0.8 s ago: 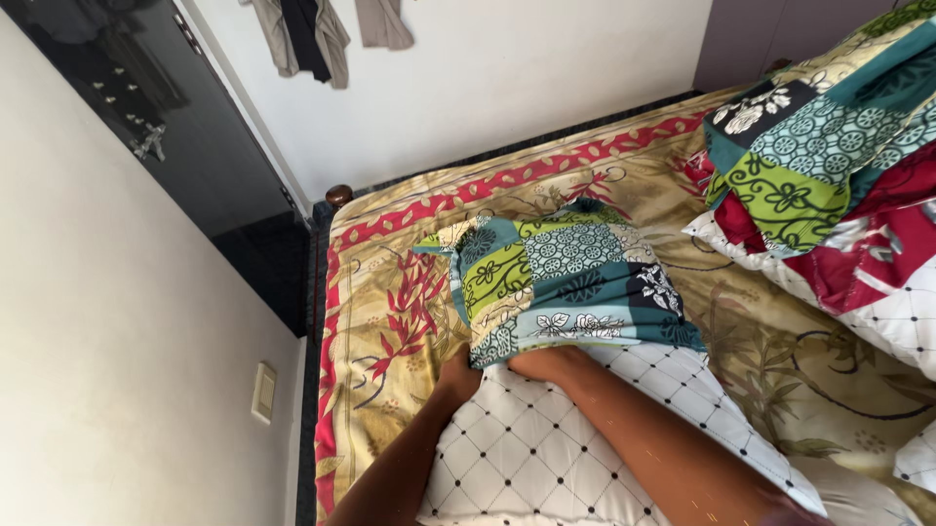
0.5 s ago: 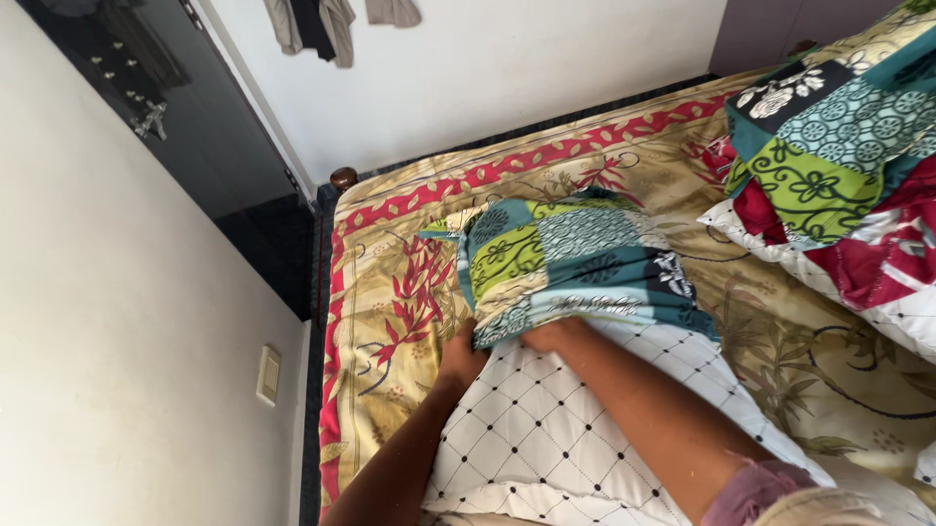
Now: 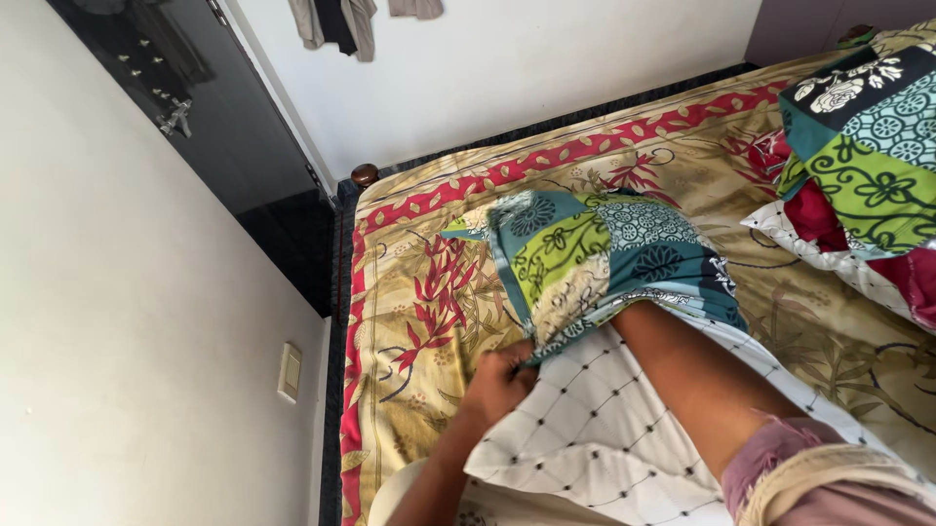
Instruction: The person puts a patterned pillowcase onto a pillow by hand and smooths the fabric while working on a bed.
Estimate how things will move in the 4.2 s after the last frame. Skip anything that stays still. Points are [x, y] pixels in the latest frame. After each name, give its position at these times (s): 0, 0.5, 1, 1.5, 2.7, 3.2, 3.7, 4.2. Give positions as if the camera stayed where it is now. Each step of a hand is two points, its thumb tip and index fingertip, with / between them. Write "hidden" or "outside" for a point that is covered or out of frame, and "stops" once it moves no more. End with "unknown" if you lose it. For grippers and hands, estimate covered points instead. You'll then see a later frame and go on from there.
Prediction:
teal and green patchwork pillowcase: [600, 266] [590, 271] [613, 265] [587, 276] [612, 279] [604, 247] [576, 153] [601, 282]
white pillow with black diamond pattern: [629, 409] [615, 424] [651, 423] [607, 424] [615, 429] [609, 381] [599, 328] [618, 432]
left hand: [526, 372]/[527, 368] [491, 361]/[484, 353] [587, 348]/[581, 337] [756, 404]/[724, 351] [701, 387]/[698, 370] [518, 269]/[501, 269] [507, 254]/[480, 251] [496, 350]/[482, 334]
right hand: [547, 257]/[559, 245] [520, 318]/[525, 302] [747, 320]/[742, 307] [712, 323]/[708, 316] [723, 351]/[726, 331] [673, 320]/[675, 292] [675, 244]/[698, 247] [704, 361]/[727, 357]

